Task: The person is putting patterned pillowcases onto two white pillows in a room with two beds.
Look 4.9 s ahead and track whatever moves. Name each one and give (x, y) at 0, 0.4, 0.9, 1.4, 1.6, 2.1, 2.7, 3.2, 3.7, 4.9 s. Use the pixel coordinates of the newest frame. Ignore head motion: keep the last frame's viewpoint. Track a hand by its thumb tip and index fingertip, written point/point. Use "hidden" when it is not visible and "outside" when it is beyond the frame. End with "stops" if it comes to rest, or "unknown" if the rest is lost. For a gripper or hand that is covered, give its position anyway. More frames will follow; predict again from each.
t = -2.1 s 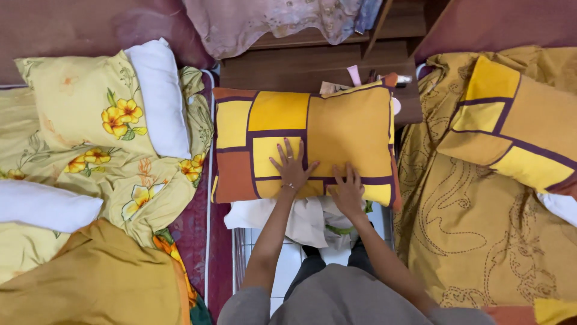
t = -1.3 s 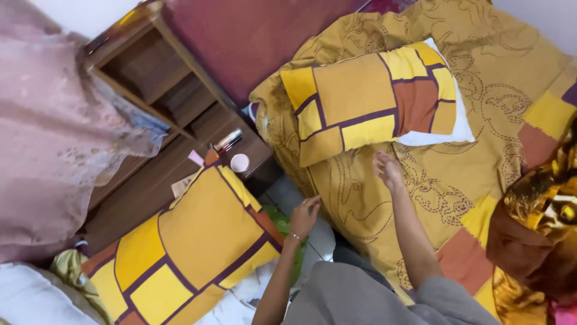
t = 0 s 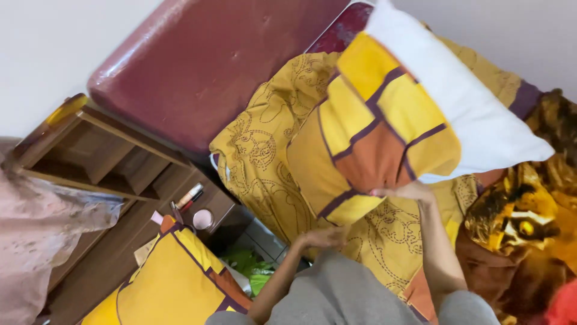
yellow patchwork pillowcase: (370, 135) (311, 180) (306, 207) (294, 205) (301, 207) (348, 200) (333, 203) (329, 207) (331, 200) (336, 208)
white pillow: (460, 104) (357, 138) (383, 163) (373, 188) (384, 200) (399, 154) (386, 156) (394, 167) (394, 160) (391, 157)
left hand: (342, 238)/(343, 229) (282, 133)/(261, 120) (280, 164)/(296, 158) (314, 127)/(321, 101) (365, 160)/(379, 141) (363, 196)/(372, 169) (341, 176)/(341, 176) (337, 174)/(348, 169) (339, 171)/(365, 162) (333, 178)/(348, 175)
right hand: (374, 196)/(378, 168) (349, 221)/(348, 205) (306, 189)/(310, 187) (309, 196)/(309, 186) (335, 188)/(333, 182) (381, 184)/(389, 162) (358, 178)/(359, 171) (348, 179)/(343, 182) (355, 178)/(349, 177) (376, 192)/(368, 163)

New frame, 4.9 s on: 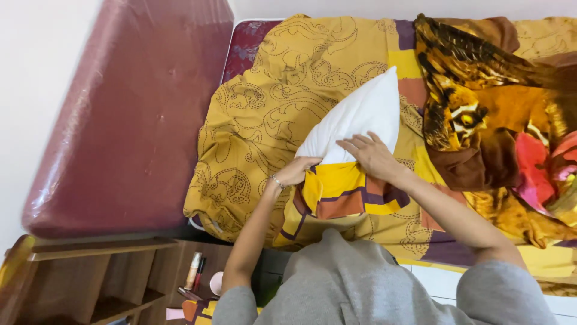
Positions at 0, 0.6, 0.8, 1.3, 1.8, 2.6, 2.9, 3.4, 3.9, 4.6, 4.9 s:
yellow patchwork pillowcase: (338, 197) (340, 201) (338, 206) (347, 205) (327, 206) (293, 171) (290, 178) (303, 193) (297, 209) (278, 235) (274, 236)
white pillow: (361, 122) (369, 136) (369, 136) (360, 135) (363, 135) (339, 113) (334, 115) (330, 131) (330, 162) (312, 168) (297, 168)
left hand: (315, 170)/(326, 160) (304, 179)/(312, 179) (308, 182)/(313, 181) (303, 195)/(311, 188) (311, 175)/(313, 176) (339, 135)/(325, 93) (335, 139)/(319, 99) (335, 167)/(322, 162) (321, 167)/(304, 172) (309, 192)/(307, 187) (312, 200)/(322, 177)
right hand: (360, 161)/(338, 140) (348, 170)/(328, 162) (329, 181)/(328, 172) (337, 160)/(334, 170) (324, 166)/(325, 172) (342, 160)/(339, 161) (334, 162)/(335, 159) (345, 148)/(336, 134) (341, 172)/(330, 176) (333, 202)/(327, 175) (323, 193)/(321, 189)

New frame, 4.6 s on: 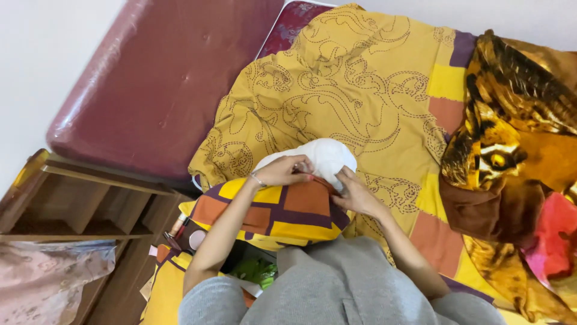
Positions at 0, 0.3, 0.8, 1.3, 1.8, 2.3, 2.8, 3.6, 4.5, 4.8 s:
yellow patchwork pillowcase: (270, 212) (268, 213) (271, 217) (271, 227) (270, 221) (307, 219) (283, 220) (234, 208) (252, 158) (253, 172)
white pillow: (320, 158) (307, 155) (300, 165) (300, 171) (308, 163) (306, 159) (306, 178) (287, 187) (297, 155) (296, 158)
left hand: (311, 179)/(310, 174) (311, 189)/(327, 169) (303, 176)/(298, 172) (318, 181)/(312, 189) (303, 145)/(300, 147) (323, 187)/(319, 179) (309, 174)/(300, 172) (302, 204)/(289, 188) (275, 197)/(260, 195) (288, 202)/(285, 207)
right hand: (332, 196)/(334, 169) (327, 186)/(327, 181) (322, 185)/(319, 185) (329, 206)/(323, 194) (330, 186)/(324, 193) (330, 183)/(322, 184) (312, 179)/(304, 171) (265, 212)/(254, 201) (274, 191)/(262, 179) (274, 192)/(261, 180)

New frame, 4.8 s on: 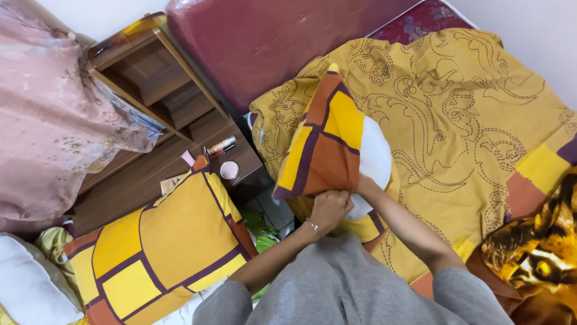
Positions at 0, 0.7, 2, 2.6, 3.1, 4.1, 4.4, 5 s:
yellow patchwork pillowcase: (325, 149) (307, 178) (336, 157) (393, 139) (396, 131) (362, 132) (361, 132) (356, 142)
white pillow: (373, 161) (349, 175) (372, 181) (441, 176) (425, 174) (403, 165) (407, 168) (402, 172)
left hand: (349, 198)/(343, 200) (323, 157)/(313, 164) (367, 148)/(357, 157) (377, 207)/(351, 170) (367, 166)/(336, 138) (350, 197)/(347, 192) (361, 202)/(357, 198) (354, 194)/(348, 180)
right hand: (326, 176)/(320, 158) (304, 208)/(295, 196) (339, 202)/(334, 190) (467, 167)/(445, 143) (388, 173)/(380, 172) (383, 173)/(373, 168) (384, 171)/(375, 170) (372, 187)/(372, 193)

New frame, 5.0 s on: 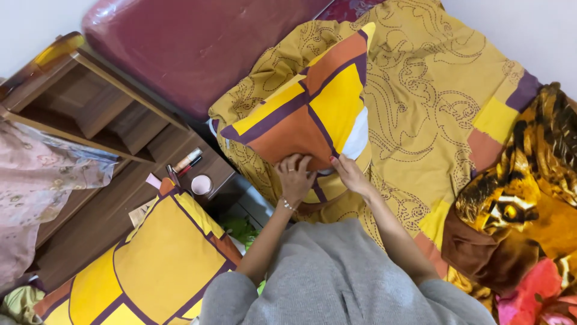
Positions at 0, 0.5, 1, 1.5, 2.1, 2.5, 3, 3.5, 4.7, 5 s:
yellow patchwork pillowcase: (307, 117) (296, 121) (306, 136) (310, 140) (336, 139) (334, 133) (339, 136) (334, 145) (329, 126) (332, 128)
white pillow: (355, 137) (344, 140) (326, 180) (288, 186) (336, 185) (330, 172) (334, 141) (315, 118) (330, 109) (325, 106)
left hand: (315, 168)/(305, 155) (292, 176)/(293, 164) (265, 188)/(270, 174) (343, 168)/(342, 155) (328, 191)/(324, 178) (334, 184)/(333, 181) (356, 148)/(352, 148) (284, 132)/(279, 117) (290, 139)/(290, 129) (303, 112)/(300, 100)
right hand: (332, 159)/(334, 165) (320, 163)/(311, 156) (385, 128)/(374, 128) (366, 169)/(363, 164) (390, 166)/(377, 163) (355, 161)/(348, 158) (353, 122)/(354, 129) (317, 133)/(319, 125) (296, 122)/(297, 120) (332, 111)/(329, 107)

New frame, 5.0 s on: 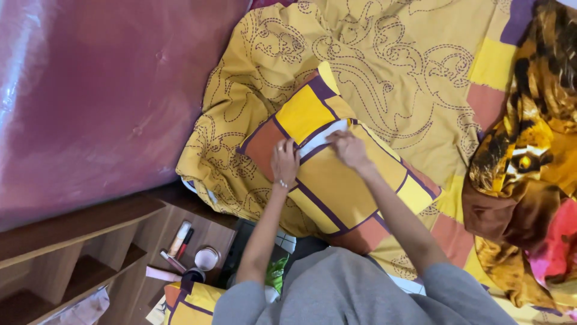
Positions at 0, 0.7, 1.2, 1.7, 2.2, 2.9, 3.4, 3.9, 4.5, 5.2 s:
yellow patchwork pillowcase: (338, 162) (349, 148) (353, 160) (354, 182) (372, 198) (341, 174) (341, 164) (357, 151) (376, 171) (381, 178)
white pillow: (323, 138) (335, 128) (330, 144) (310, 170) hidden hidden hidden hidden hidden hidden
left hand: (298, 149)/(292, 138) (322, 129)/(323, 125) (320, 167)/(324, 154) (336, 215)/(320, 210) (345, 235)/(343, 229) (257, 221)/(267, 216) (255, 216)/(261, 216) (331, 161)/(332, 146) (309, 125)/(303, 126) (314, 157)/(302, 143)
right hand: (332, 144)/(328, 139) (328, 147)/(326, 141) (362, 154)/(375, 135) (392, 178)/(397, 177) (393, 272)/(378, 261) (344, 223)/(339, 223) (350, 212)/(348, 211) (336, 158)/(336, 147) (346, 145)/(352, 127) (418, 156)/(429, 142)

